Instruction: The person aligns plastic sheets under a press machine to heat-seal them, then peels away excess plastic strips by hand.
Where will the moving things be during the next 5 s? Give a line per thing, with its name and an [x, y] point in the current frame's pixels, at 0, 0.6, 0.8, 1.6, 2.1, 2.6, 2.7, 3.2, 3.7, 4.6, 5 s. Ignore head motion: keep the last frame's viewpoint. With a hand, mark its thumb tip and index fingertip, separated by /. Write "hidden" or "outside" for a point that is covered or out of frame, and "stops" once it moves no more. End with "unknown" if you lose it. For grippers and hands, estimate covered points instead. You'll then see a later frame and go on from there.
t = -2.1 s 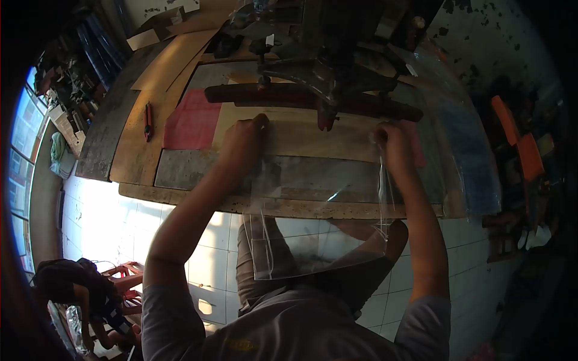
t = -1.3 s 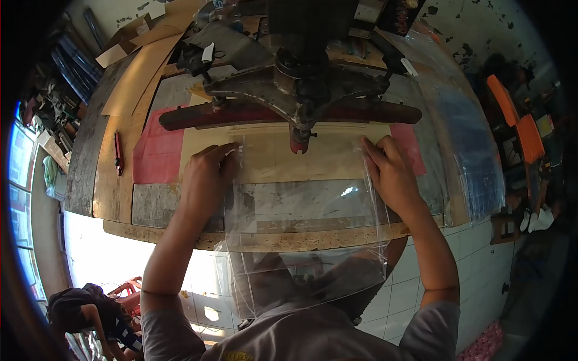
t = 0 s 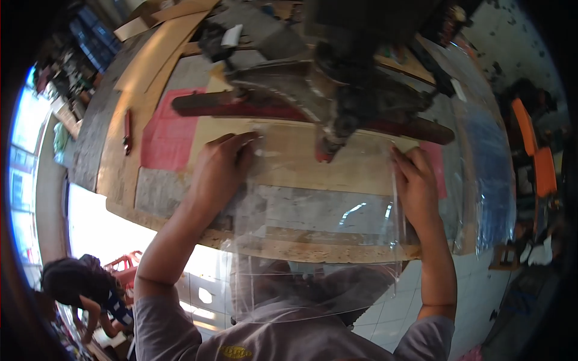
clear plastic sheet bag: [321, 226] [310, 222] [311, 222] [315, 226] [313, 228] [315, 229] [314, 235] [317, 248] [317, 248] [318, 230] [315, 228]
left hand: [250, 146]/[254, 135] [246, 148]/[250, 134] [245, 150]/[250, 134] [247, 149]/[250, 134] [247, 153]/[248, 137] [243, 172]/[247, 157] [236, 185]/[241, 170] [199, 243]/[191, 214] [202, 229]/[198, 209] [262, 209]/[262, 174] [262, 211]/[262, 175]
right hand: [395, 168]/[394, 148] [396, 167]/[392, 147] [396, 167]/[392, 146] [397, 166]/[393, 147] [395, 168]/[396, 151] [398, 190]/[398, 174] [401, 208]/[401, 193] [417, 235]/[417, 231] [413, 204]/[419, 183] [379, 188]/[385, 170] [378, 188]/[385, 170]

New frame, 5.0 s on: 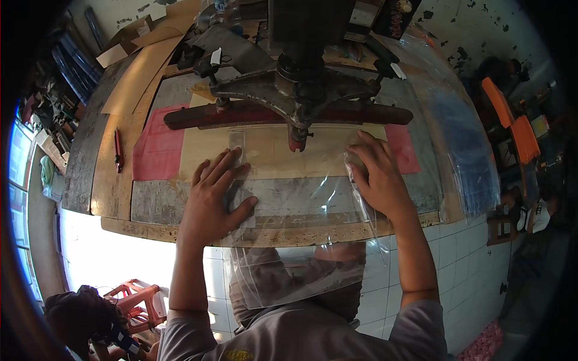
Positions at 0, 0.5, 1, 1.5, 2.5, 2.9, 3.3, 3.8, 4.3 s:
left hand: [249, 200]/[245, 168] [251, 200]/[245, 168] [250, 200]/[245, 168] [247, 203]/[241, 178] [213, 240]/[192, 228] stops
right hand: [351, 167]/[354, 150] [351, 164]/[355, 149] [351, 164]/[356, 149] [356, 172]/[358, 153] [395, 240]/[409, 214] [394, 239]/[409, 214] [394, 241]/[408, 215] [393, 241]/[408, 214] [421, 236]/[419, 210]

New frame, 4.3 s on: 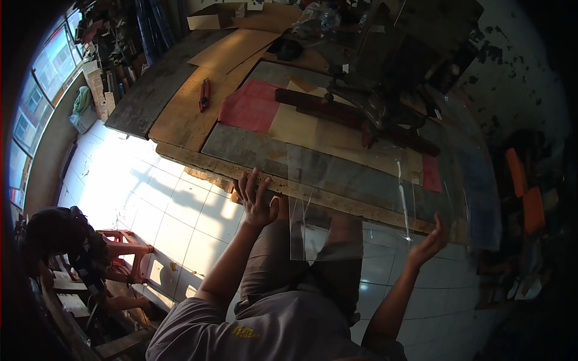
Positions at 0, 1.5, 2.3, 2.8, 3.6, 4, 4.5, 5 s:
clear plastic sheet bag: [350, 193] [356, 233] [344, 247] [347, 248] [348, 256] [355, 264] [384, 270] [355, 267]
left hand: [277, 197]/[267, 177] [348, 243]/[353, 218] [368, 293]/[393, 253] [363, 264]/[373, 252] [379, 251]/[384, 246] [378, 260]/[388, 255] [351, 236]/[358, 211] [358, 220]/[353, 205]
right hand: [438, 230]/[438, 214] [408, 241]/[411, 237] [393, 255]/[400, 253] [399, 255]/[406, 250] [394, 262]/[404, 252] [384, 267]/[399, 252] [448, 255]/[449, 252] [425, 239]/[446, 225]

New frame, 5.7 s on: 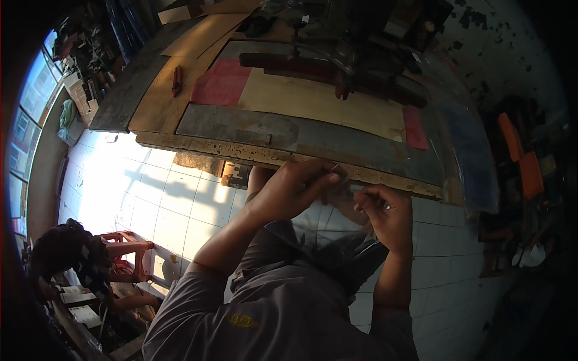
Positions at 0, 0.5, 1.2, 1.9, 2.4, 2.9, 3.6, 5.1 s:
clear plastic sheet bag: [330, 230] [330, 232] [329, 225] [327, 209] [327, 211] [340, 210] [341, 210] [331, 204]
left hand: [334, 177]/[337, 173] [335, 178]/[334, 179] [324, 163]/[324, 166] [282, 129]/[286, 135] [281, 127]/[285, 133] [277, 125]/[283, 129] [277, 124]/[284, 129] [261, 155]/[264, 152]
right hand: [357, 195]/[358, 196] [359, 197]/[358, 198] [359, 205]/[364, 185] [391, 213]/[398, 190] [393, 214]/[400, 201] [417, 195]/[419, 193] [421, 189]/[425, 188] [396, 189]/[402, 183]

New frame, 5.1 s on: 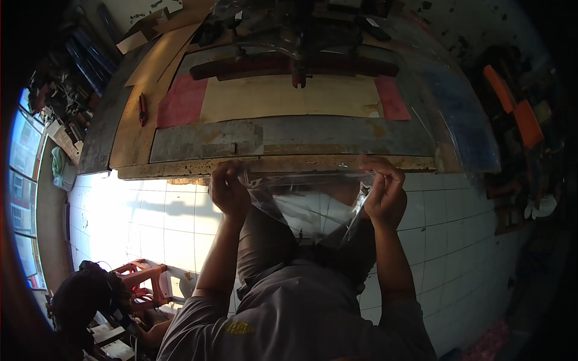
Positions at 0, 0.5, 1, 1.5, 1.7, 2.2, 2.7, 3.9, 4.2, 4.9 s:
clear plastic sheet bag: [307, 203] [313, 211] [313, 159] [313, 151] [312, 149] [316, 141] [319, 136] [312, 135] [314, 137] [315, 139]
left hand: [227, 167]/[230, 163] [219, 139]/[227, 138] [246, 92]/[240, 97] [248, 93]/[246, 92] [246, 96]/[246, 91] [246, 92]/[248, 86] [248, 91]/[248, 86] [243, 95]/[247, 85] [243, 95]/[247, 86] [244, 96]/[246, 91]
right hand: [377, 173]/[382, 165] [390, 140]/[390, 138] [355, 94]/[360, 93] [350, 90]/[352, 90] [355, 93]/[354, 90] [360, 92]/[355, 84] [362, 90]/[358, 83] [359, 90]/[354, 83] [360, 90]/[356, 84] [356, 87]/[353, 82]

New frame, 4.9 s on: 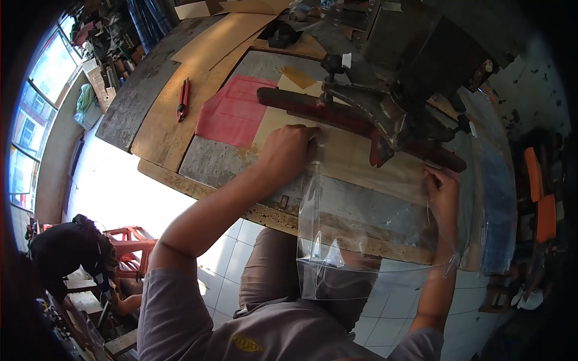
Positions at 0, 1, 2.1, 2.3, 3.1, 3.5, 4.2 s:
left hand: [313, 142]/[316, 135] [315, 145]/[320, 134] [269, 211]/[241, 202] stops
right hand: [428, 172]/[426, 164] [430, 177]/[429, 169] [449, 231]/[452, 223] stops

